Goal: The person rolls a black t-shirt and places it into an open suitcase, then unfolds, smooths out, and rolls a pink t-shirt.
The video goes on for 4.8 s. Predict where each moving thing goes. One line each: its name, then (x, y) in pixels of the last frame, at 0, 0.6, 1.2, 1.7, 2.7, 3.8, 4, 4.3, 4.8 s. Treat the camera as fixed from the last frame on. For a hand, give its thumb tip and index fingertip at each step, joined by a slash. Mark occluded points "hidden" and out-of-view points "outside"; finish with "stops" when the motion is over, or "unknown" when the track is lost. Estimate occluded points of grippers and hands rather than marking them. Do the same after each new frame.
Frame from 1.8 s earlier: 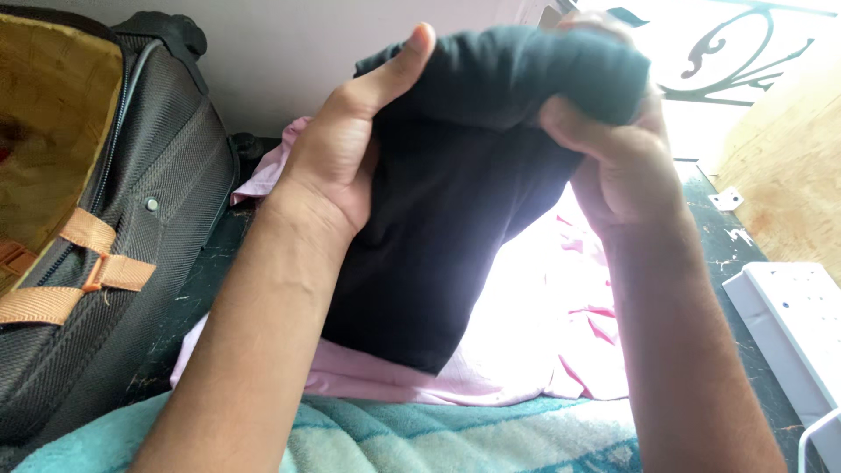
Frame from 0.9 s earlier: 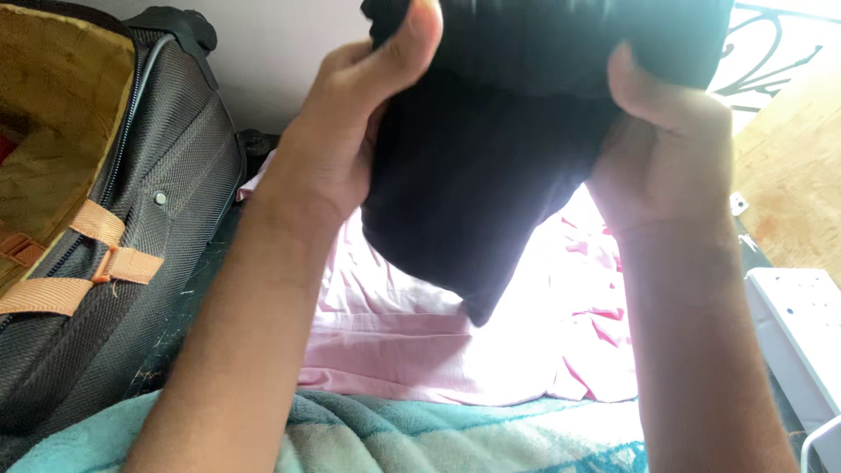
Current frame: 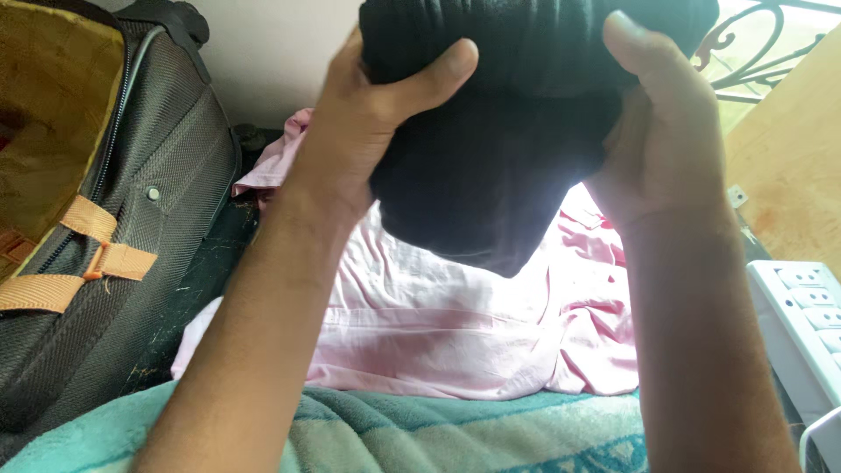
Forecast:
black t-shirt: (519, 99) (525, 94) (513, 90) (508, 87) (527, 101) (518, 94) (522, 84) (516, 81) (529, 93)
left hand: (470, 65)/(468, 18) (461, 45)/(494, 34) (466, 94)/(445, 13) (471, 108)/(446, 31) (471, 99)/(481, 63) (461, 69)/(465, 40) (480, 83)/(456, 33) (500, 110)/(447, 48) (509, 146)/(464, 86)
right hand: (625, 28)/outside (628, 62)/(603, 22) (640, 10)/outside (615, 23)/outside (668, 35)/(593, 18) (597, 71)/(560, 36) (613, 39)/(545, 38) (606, 44)/(541, 42) (568, 59)/(537, 60)

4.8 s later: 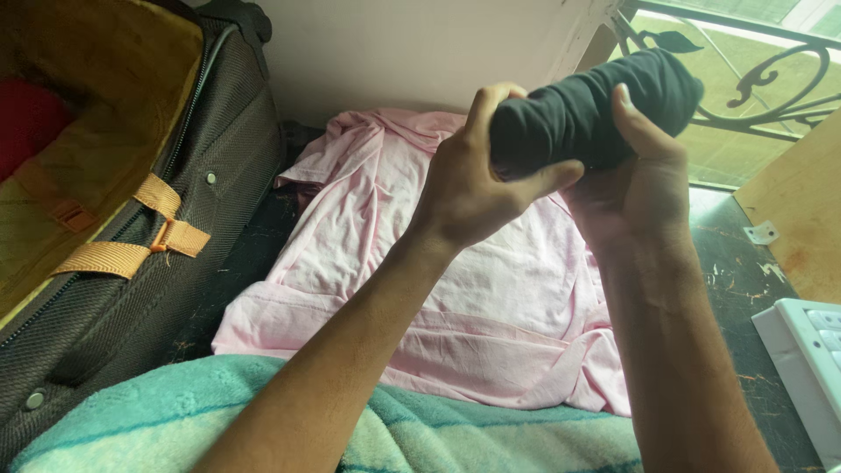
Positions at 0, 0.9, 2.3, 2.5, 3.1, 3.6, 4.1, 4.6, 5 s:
black t-shirt: (591, 116) (557, 121) (7, 167) (27, 210) (47, 260) (7, 285) stops
left hand: (564, 163)/(524, 102) (539, 200)/(489, 140) outside outside outside/(17, 142) (274, 128)/(339, 165) (433, 291)/(394, 243) (442, 220)/(386, 258) (427, 221)/(383, 245)
right hand: (629, 85)/(595, 83) (612, 90)/(563, 85) outside outside outside outside (543, 169)/(514, 163) (563, 188)/(551, 199) (584, 210)/(594, 227)

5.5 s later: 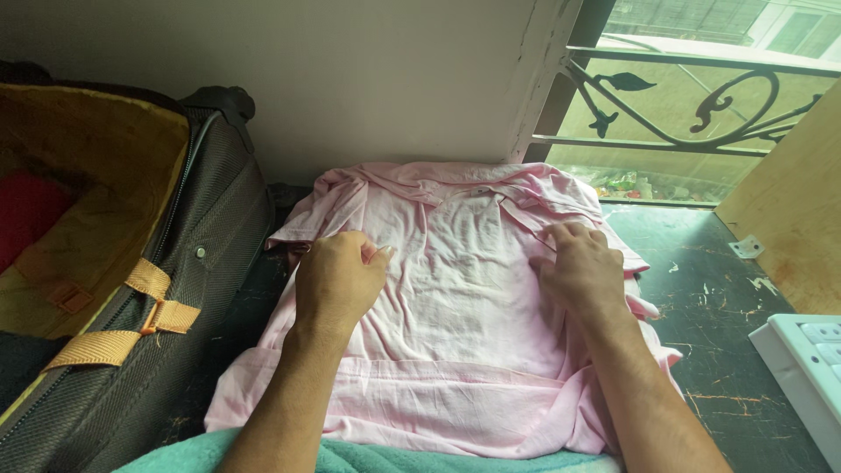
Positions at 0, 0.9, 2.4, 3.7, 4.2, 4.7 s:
pink t-shirt: (447, 302) (441, 301) (437, 280) (455, 287) (454, 291) (429, 325)
left hand: (389, 252)/(371, 263) (393, 260)/(375, 273) (386, 247)/(373, 216) (347, 157)/(339, 166) (285, 184)/(290, 193) (291, 181)/(299, 197)
right hand: (533, 258)/(545, 235) (552, 216)/(587, 202) (604, 171)/(598, 168) (670, 172)/(669, 169) (699, 178)/(680, 173) (668, 157)/(656, 176)

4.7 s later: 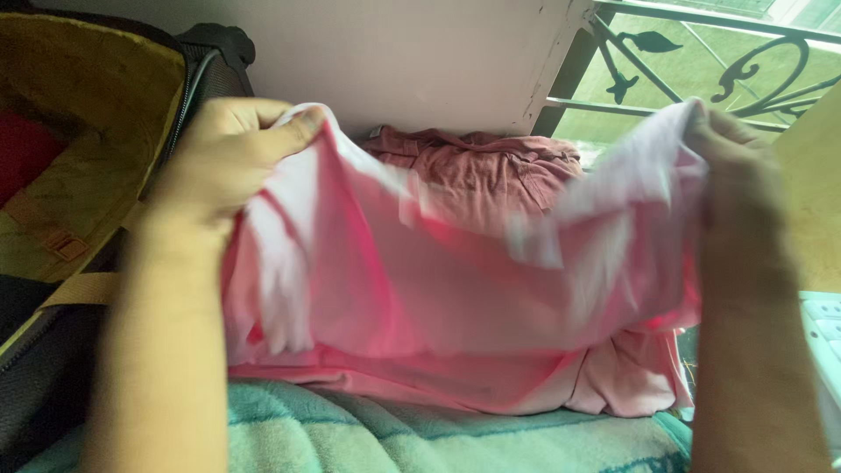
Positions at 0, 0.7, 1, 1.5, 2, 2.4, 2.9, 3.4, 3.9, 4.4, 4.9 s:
pink t-shirt: (460, 282) (450, 293) (468, 288) (460, 308) (455, 312) (457, 308) (456, 308) (445, 298) (444, 300) (448, 297) (448, 295)
left hand: (309, 135)/(315, 155) (295, 203)/(290, 203) (385, 154)/(386, 151) (468, 174)/(473, 158) (473, 176)/(476, 141) (474, 181)/(474, 161) (442, 157)/(451, 158) (398, 121)/(404, 128) (435, 145)/(441, 131) (411, 238)/(389, 227) (430, 217)/(435, 195)
right hand: (707, 121)/(691, 142) (609, 194)/(605, 202) (630, 141)/(615, 140) (484, 173)/(492, 159) (477, 176)/(473, 166) (477, 182)/(461, 178) (463, 188)/(476, 162) (461, 203)/(449, 192) (456, 194)/(460, 197) (479, 179)/(474, 194) (485, 181)/(476, 191)

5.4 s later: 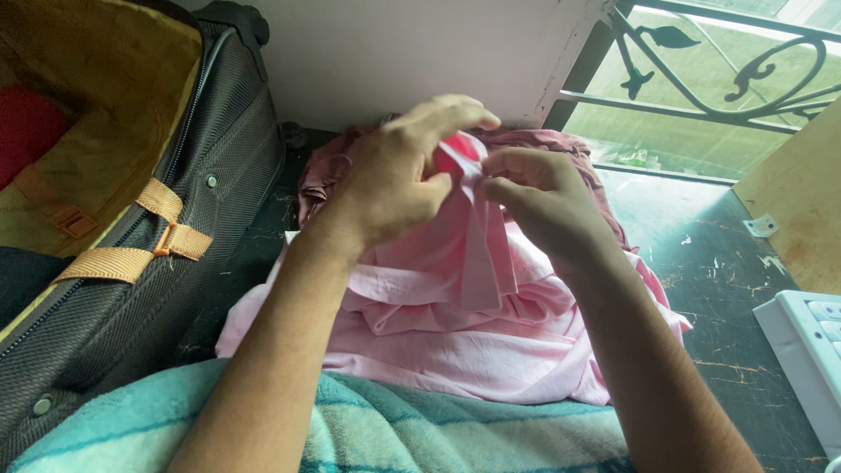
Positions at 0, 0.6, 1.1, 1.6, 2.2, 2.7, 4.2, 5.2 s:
pink t-shirt: (447, 289) (448, 289) (448, 289) (448, 283) (451, 283) (443, 277) (492, 277) (496, 289)
left hand: (446, 166)/(488, 124) (450, 166)/(461, 157) (449, 168)/(454, 158) (434, 148)/(436, 140) (403, 119)/(390, 128) (396, 120)/(400, 119) (491, 171)/(511, 163) (510, 185)/(507, 182)
right hand: (485, 186)/(473, 178) (449, 207)/(474, 211) (468, 219)/(489, 234) (484, 228)/(489, 226) (458, 259)/(462, 251) (476, 245)/(480, 248) (607, 104)/(594, 95) (649, 96)/(649, 69)

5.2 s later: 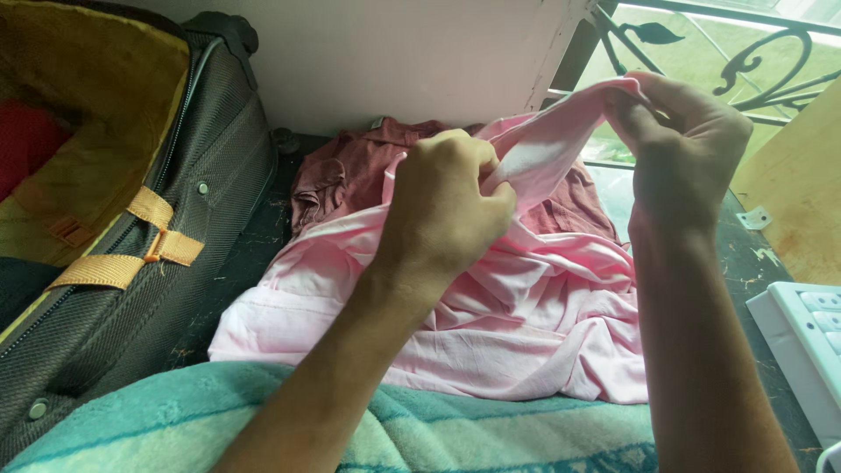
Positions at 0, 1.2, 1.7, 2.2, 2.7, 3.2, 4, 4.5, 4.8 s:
pink t-shirt: (486, 289) (479, 272) (441, 275) (445, 269) (436, 274) (426, 278) (427, 282) (414, 282) (400, 290)
left hand: (496, 187)/(493, 184) (424, 142)/(428, 121) (410, 43)/(409, 23) (575, 324)/(581, 305) (576, 365)/(571, 351) (565, 375)/(564, 354) (567, 375)/(560, 354) (562, 273)/(556, 260) (505, 201)/(493, 205)
right hand: (629, 97)/(628, 71) (586, 72)/(573, 67) (606, 0)/outside (637, 230)/(614, 228) (555, 160)/(537, 170) (496, 180)/(489, 183) (517, 154)/(515, 146) (572, 157)/(532, 163) (560, 233)/(554, 214)

